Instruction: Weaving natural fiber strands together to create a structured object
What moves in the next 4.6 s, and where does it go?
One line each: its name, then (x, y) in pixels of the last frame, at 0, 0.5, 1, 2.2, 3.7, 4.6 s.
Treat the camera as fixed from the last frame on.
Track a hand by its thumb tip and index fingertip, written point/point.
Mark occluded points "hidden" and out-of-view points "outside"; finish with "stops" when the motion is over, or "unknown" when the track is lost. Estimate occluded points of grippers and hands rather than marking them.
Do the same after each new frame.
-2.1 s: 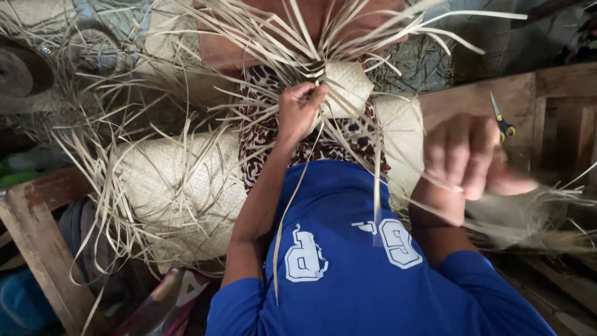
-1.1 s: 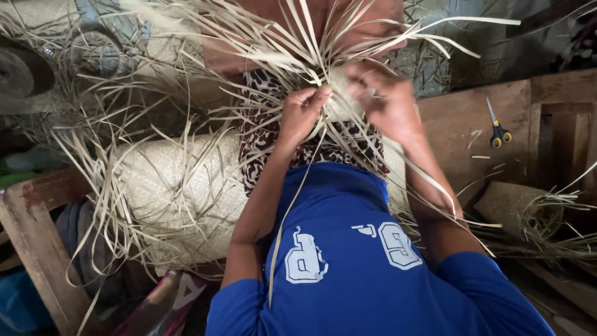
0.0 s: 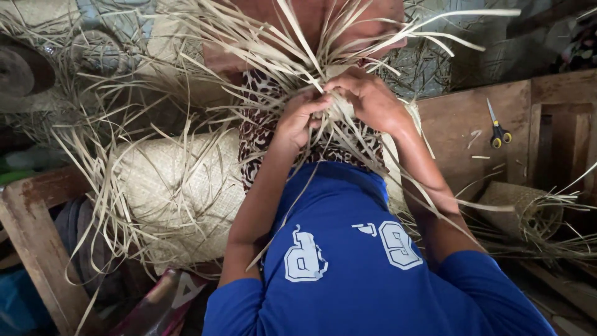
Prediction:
left hand: (331, 103)/(330, 92) (334, 95)/(329, 89) (324, 88)/(328, 88) (317, 107)/(318, 112) (317, 99)/(320, 93) (320, 102)/(321, 93)
right hand: (345, 94)/(322, 88) (332, 87)/(324, 85) (341, 124)/(329, 119) (326, 86)/(318, 88) (313, 87)/(315, 86) (317, 83)/(330, 87)

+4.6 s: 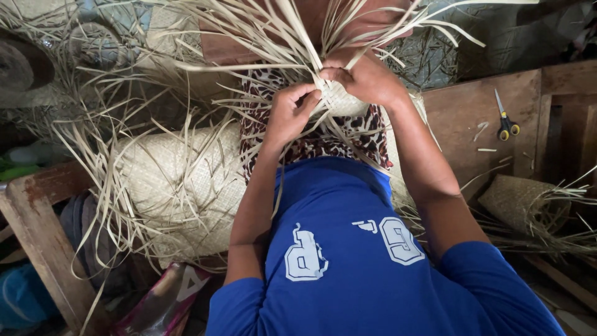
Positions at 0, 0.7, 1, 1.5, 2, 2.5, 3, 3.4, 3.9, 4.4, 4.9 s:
small partly woven straw basket with loose strands: (340, 93) (340, 93) (345, 86) (346, 87) (344, 92) (345, 94) (343, 89) (343, 85) (343, 90) (344, 82) (332, 83)
left hand: (321, 95)/(322, 85) (320, 97)/(322, 94) (318, 93)/(322, 96) (330, 89)/(332, 94) (330, 90)/(333, 86) (326, 93)/(331, 85) (325, 88)/(324, 91) (325, 91)/(318, 84) (322, 90)/(315, 76) (316, 73)/(298, 98) (305, 96)/(299, 92)
right hand: (318, 76)/(331, 79) (325, 91)/(327, 89) (332, 113)/(329, 104) (342, 95)/(335, 86) (325, 79)/(322, 75) (333, 83)/(335, 79) (354, 112)/(340, 118) (351, 111)/(336, 108) (328, 80)/(326, 78) (306, 155)/(287, 152) (344, 90)/(341, 74)

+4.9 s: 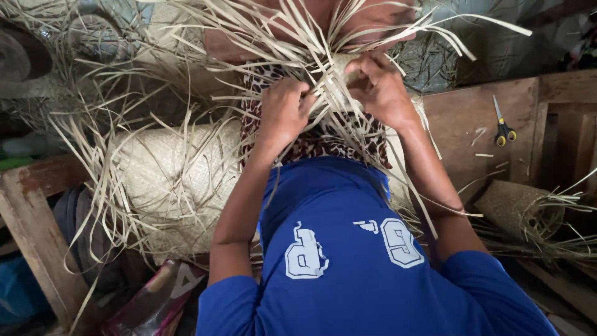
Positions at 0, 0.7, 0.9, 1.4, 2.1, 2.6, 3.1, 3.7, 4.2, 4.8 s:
small partly woven straw basket with loose strands: (338, 84) (339, 86) (340, 85) (346, 88) (348, 93) (349, 95) (350, 102) stops
left hand: (310, 96)/(304, 92) (316, 89)/(310, 91) (319, 90)/(317, 89) (323, 91)/(325, 88) (321, 95)/(314, 106) (326, 100)/(332, 94) (326, 104)/(329, 102) (332, 103)/(335, 105) (331, 97)/(338, 98) (331, 102)/(329, 88)
right hand: (350, 91)/(347, 75) (349, 92)/(346, 75) (351, 93)/(349, 75) (354, 91)/(342, 70) (336, 93)/(331, 81) (328, 86)/(329, 82) (339, 87)/(324, 81) (332, 88)/(330, 83) (340, 109)/(335, 103) (344, 84)/(329, 74)

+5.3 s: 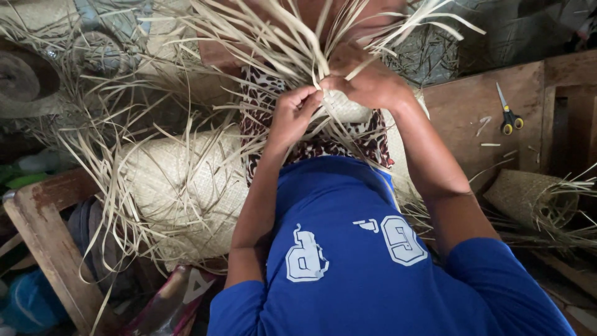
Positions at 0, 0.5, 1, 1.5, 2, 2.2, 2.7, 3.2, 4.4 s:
left hand: (322, 96)/(326, 92) (316, 98)/(321, 96) (324, 94)/(324, 101) (324, 97)/(325, 103) (325, 98)/(329, 96) (327, 94)/(312, 113) (319, 95)/(323, 96) (321, 85)/(322, 87) (329, 89)/(322, 83)
right hand: (324, 82)/(324, 82) (334, 95)/(331, 93) (331, 79)/(328, 89) (332, 75)/(328, 75) (329, 82)/(332, 83) (330, 81)/(337, 82) (335, 104)/(336, 102) (339, 114)/(338, 110) (334, 89)/(331, 87)

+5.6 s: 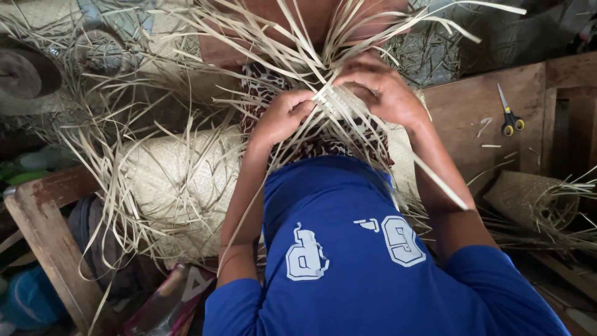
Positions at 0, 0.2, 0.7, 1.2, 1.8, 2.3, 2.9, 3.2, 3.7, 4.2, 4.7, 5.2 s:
small partly woven straw basket with loose strands: (341, 98) (340, 97) (341, 98) (338, 99) (351, 100) (353, 101) (349, 105) (353, 99) (350, 109) (348, 109) (350, 105) (353, 103)
left hand: (314, 106)/(322, 99) (313, 101)/(319, 102) (318, 106)/(324, 98) (237, 140)/(245, 135) (320, 110)/(321, 114) (317, 108)/(322, 104) (317, 112)/(321, 106) (319, 109)/(324, 105) (322, 120)/(329, 116) (321, 119)/(329, 115) (324, 115)/(328, 114) (323, 111)/(322, 116)
right hand: (345, 89)/(334, 84) (353, 89)/(330, 80) (320, 87)/(315, 94) (306, 90)/(304, 89) (311, 87)/(306, 83) (326, 87)/(321, 87) (330, 107)/(322, 107) (360, 129)/(334, 132) (355, 101)/(344, 97) (345, 98)/(342, 95) (337, 124)/(330, 111) (344, 65)/(345, 69)

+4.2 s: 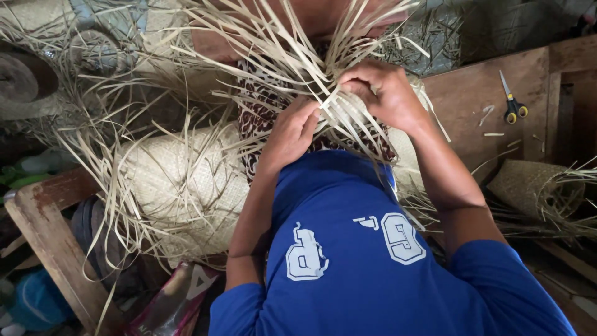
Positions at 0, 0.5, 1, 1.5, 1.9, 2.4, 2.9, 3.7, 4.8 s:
left hand: (318, 112)/(325, 108) (320, 108)/(325, 107) (320, 104)/(319, 110) (321, 105)/(321, 108) (321, 103)/(323, 103) (322, 103)/(325, 101) (321, 106)/(323, 106) (320, 100)/(322, 100) (326, 102)/(332, 92)
right hand: (341, 90)/(338, 87) (334, 117)/(326, 103) (338, 55)/(340, 59) (322, 94)/(317, 85) (354, 82)/(335, 88) (342, 91)/(335, 95) (331, 95)/(335, 96) (383, 49)/(383, 35) (337, 91)/(330, 85)

